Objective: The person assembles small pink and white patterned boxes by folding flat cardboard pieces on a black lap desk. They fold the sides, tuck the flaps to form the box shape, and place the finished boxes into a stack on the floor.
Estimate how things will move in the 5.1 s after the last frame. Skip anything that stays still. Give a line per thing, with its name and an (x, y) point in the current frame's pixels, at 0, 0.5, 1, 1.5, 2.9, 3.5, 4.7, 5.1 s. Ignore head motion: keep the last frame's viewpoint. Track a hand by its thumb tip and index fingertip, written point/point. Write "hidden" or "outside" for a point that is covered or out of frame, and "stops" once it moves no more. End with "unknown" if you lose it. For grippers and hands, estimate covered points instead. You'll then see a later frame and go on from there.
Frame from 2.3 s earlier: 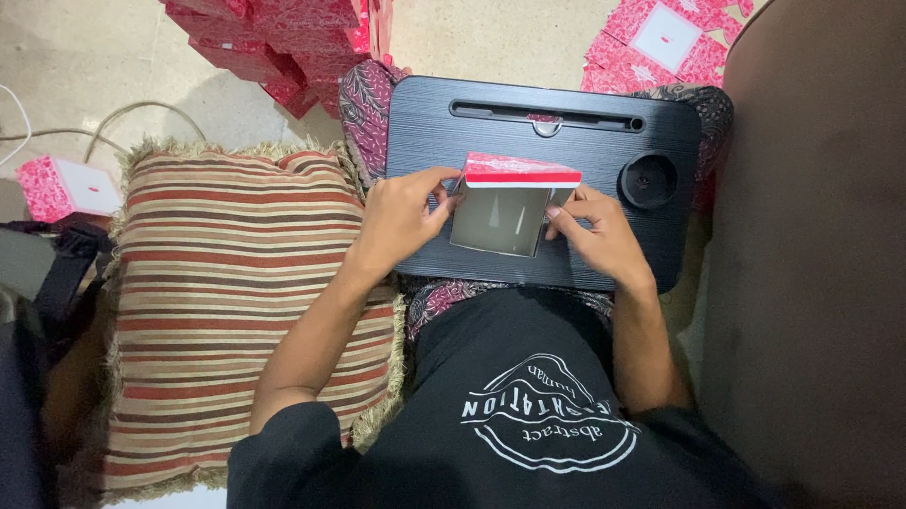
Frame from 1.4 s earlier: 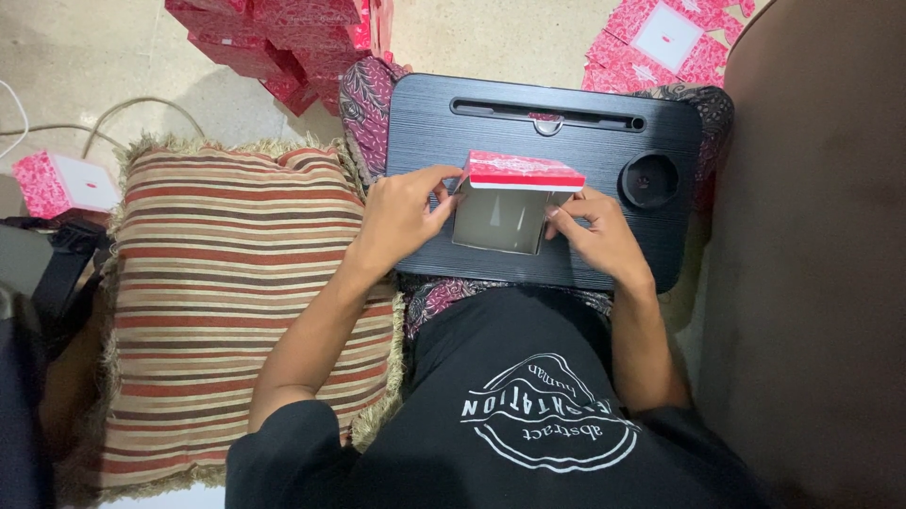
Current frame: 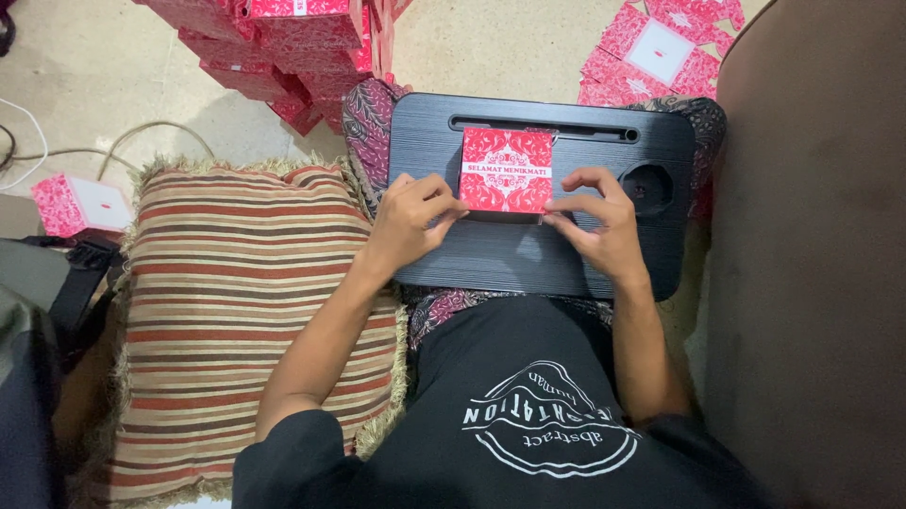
pink and white patterned box: (505, 174) (504, 174) (504, 176) (503, 176) (514, 189) (487, 187) outside outside
left hand: (462, 207)/(460, 212) (458, 213)/(453, 217) (457, 218)/(452, 221) (459, 221)/(454, 222) (512, 266)/(471, 165) (452, 256)/(475, 163) outside outside
right hand: (545, 216)/(547, 206) (540, 224)/(544, 216) (538, 227)/(540, 217) (536, 227)/(538, 217) (588, 239)/(574, 155) (589, 197)/(539, 164) (594, 162)/(530, 163) (539, 122)/(513, 120)

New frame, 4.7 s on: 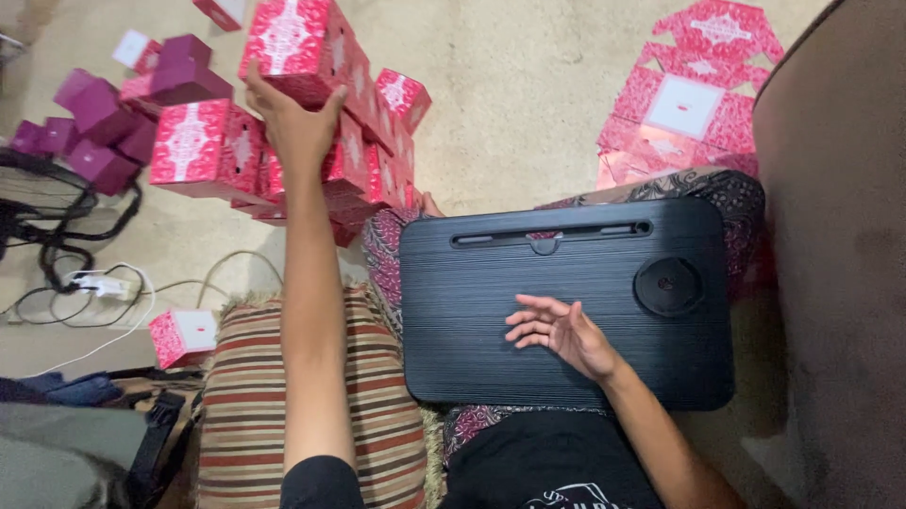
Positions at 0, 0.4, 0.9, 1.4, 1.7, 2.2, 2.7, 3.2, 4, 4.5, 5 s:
flat die-cut cardboard box blank, pink with grey back: (684, 106) (684, 106) (684, 106) (684, 106) (684, 106) (674, 109) (670, 109) (669, 105) (600, 102) (569, 99) (528, 130)
left hand: (342, 87)/(254, 60) (506, 124)/(453, 68) (538, 187)/(531, 165) (542, 175)/(538, 157) (545, 177)/(540, 160) (543, 181)/(540, 164) (544, 185)/(541, 167) (543, 184)/(540, 166) (540, 124)/(504, 98) (461, 112)/(452, 123) (454, 123)/(462, 125)
right hand: (577, 302)/(517, 300) (504, 280)/(486, 272) (559, 93)/(562, 84) (598, 92)/(607, 82) (597, 153)/(610, 124) (590, 147)/(608, 121) (588, 146)/(600, 133) (592, 123)/(596, 125) (637, 23)/(630, 26) (650, 21)/(612, 18) (656, 20)/(576, 21)

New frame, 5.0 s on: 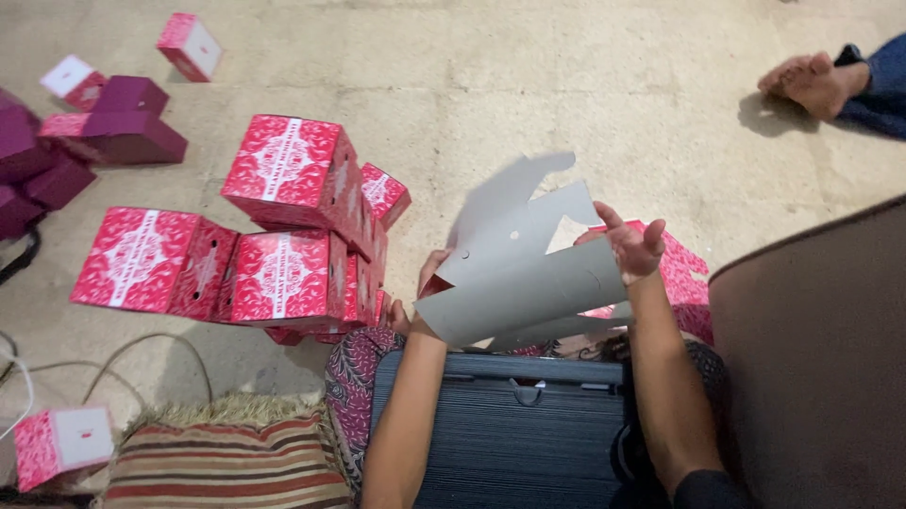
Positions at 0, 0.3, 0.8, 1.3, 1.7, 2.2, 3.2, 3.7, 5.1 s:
flat die-cut cardboard box blank, pink with grey back: (521, 262) (544, 284) (502, 344) (513, 467) (508, 496) outside outside outside outside
left hand: (453, 250)/(459, 252) (461, 261)/(468, 268) (418, 241)/(433, 242) (369, 290)/(422, 283) (470, 353)/(473, 340) (456, 498)/(503, 494) (471, 484)/(467, 419) outside/(487, 455) outside
right hand: (671, 222)/(597, 203) (626, 224)/(570, 226) (601, 326)/(546, 255) (575, 435)/(560, 399) (574, 453)/(572, 450) (603, 465)/(581, 433) outside/(469, 441) outside/(516, 447) outside

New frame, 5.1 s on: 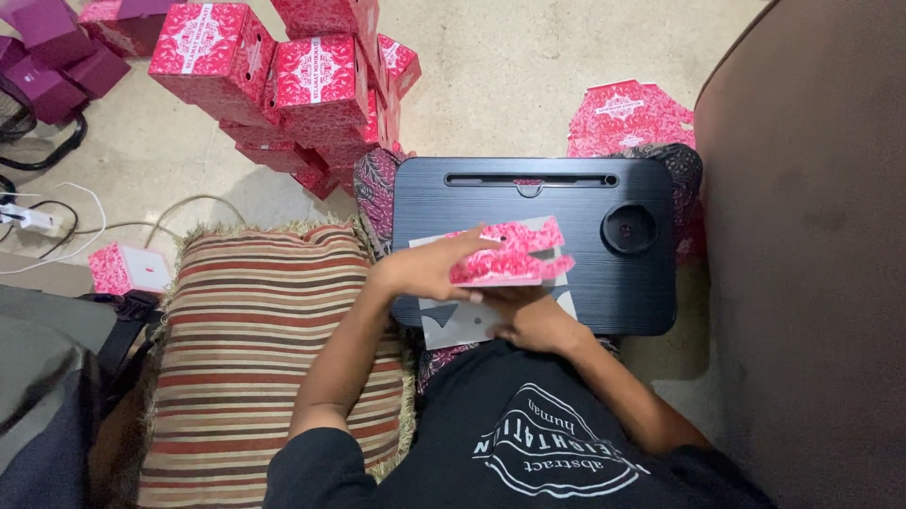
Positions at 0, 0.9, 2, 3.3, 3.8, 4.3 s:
flat die-cut cardboard box blank, pink with grey back: (494, 280) (490, 279) (485, 251) (493, 231) stops
left hand: (485, 304)/(510, 244) (465, 336)/(479, 273) (451, 198)/(411, 132) (539, 321)/(540, 254) (488, 338)/(537, 283) (515, 310)/(514, 303)
right hand: (493, 333)/(485, 301) (472, 258)/(456, 231) (610, 205)/(613, 182) (534, 266)/(548, 242) (535, 255)/(528, 246) (543, 251)/(537, 225)

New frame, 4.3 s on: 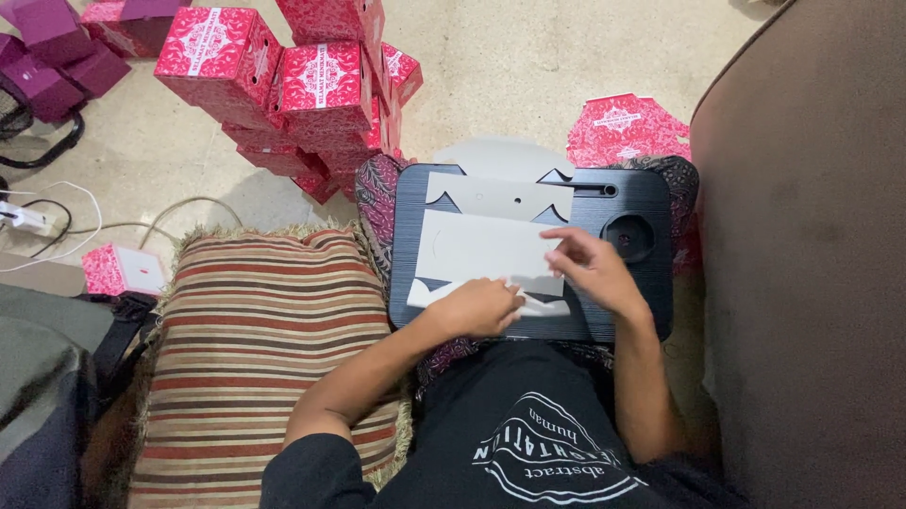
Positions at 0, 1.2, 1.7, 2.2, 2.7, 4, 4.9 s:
flat die-cut cardboard box blank, pink with grey back: (494, 236) (479, 220) (471, 218) (477, 215) (499, 245) (472, 250) (490, 275)
left hand: (518, 316)/(516, 310) (469, 299)/(503, 229) (469, 301)/(501, 232) (496, 294)/(497, 276) (535, 325)/(546, 302) (505, 221)/(517, 177) (513, 254)/(515, 229)
right hand: (547, 258)/(541, 233) (499, 289)/(507, 231) (530, 282)/(511, 233) (533, 268)/(547, 295) (582, 273)/(591, 284) (542, 228)/(548, 215) (578, 233)/(554, 217)

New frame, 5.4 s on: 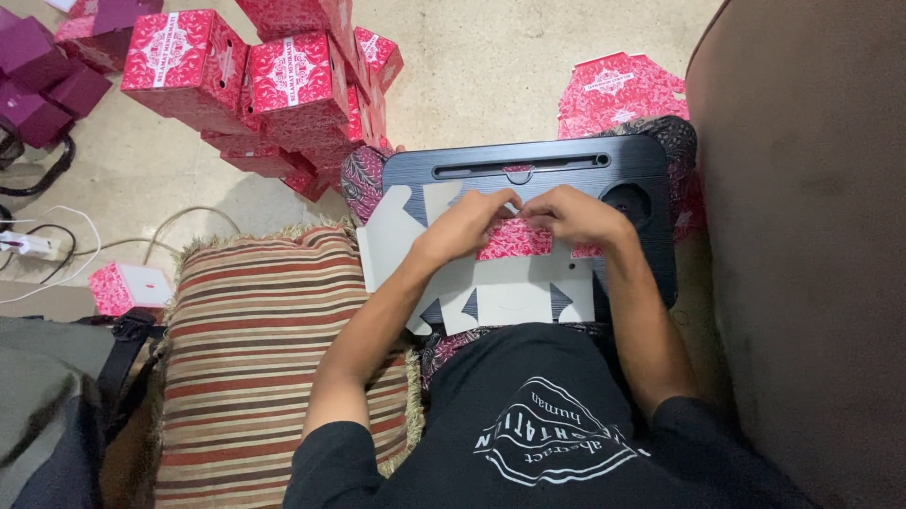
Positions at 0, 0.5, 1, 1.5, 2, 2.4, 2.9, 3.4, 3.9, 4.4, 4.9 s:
flat die-cut cardboard box blank, pink with grey back: (484, 263) (505, 264) (511, 262) (512, 267) (514, 267) (504, 265) (510, 262) (510, 258) (511, 259) (497, 255) (496, 244)
left hand: (496, 228)/(518, 210) (454, 209)/(456, 186) (469, 261)/(475, 243) (450, 236)/(424, 178) (418, 252)/(427, 246) (426, 325)/(429, 243) (443, 335)/(448, 250) (422, 290)/(432, 229) (414, 298)/(427, 230) (394, 294)/(407, 233) (405, 292)/(404, 217)
right hand: (531, 224)/(527, 229) (554, 211)/(527, 210) (489, 240)/(465, 213) (466, 248)/(488, 209) (465, 254)/(455, 200) (445, 256)/(435, 208) (447, 258)/(445, 221) (435, 297)/(432, 226) (463, 285)/(436, 236) (477, 340)/(451, 284) (466, 305)/(458, 288)

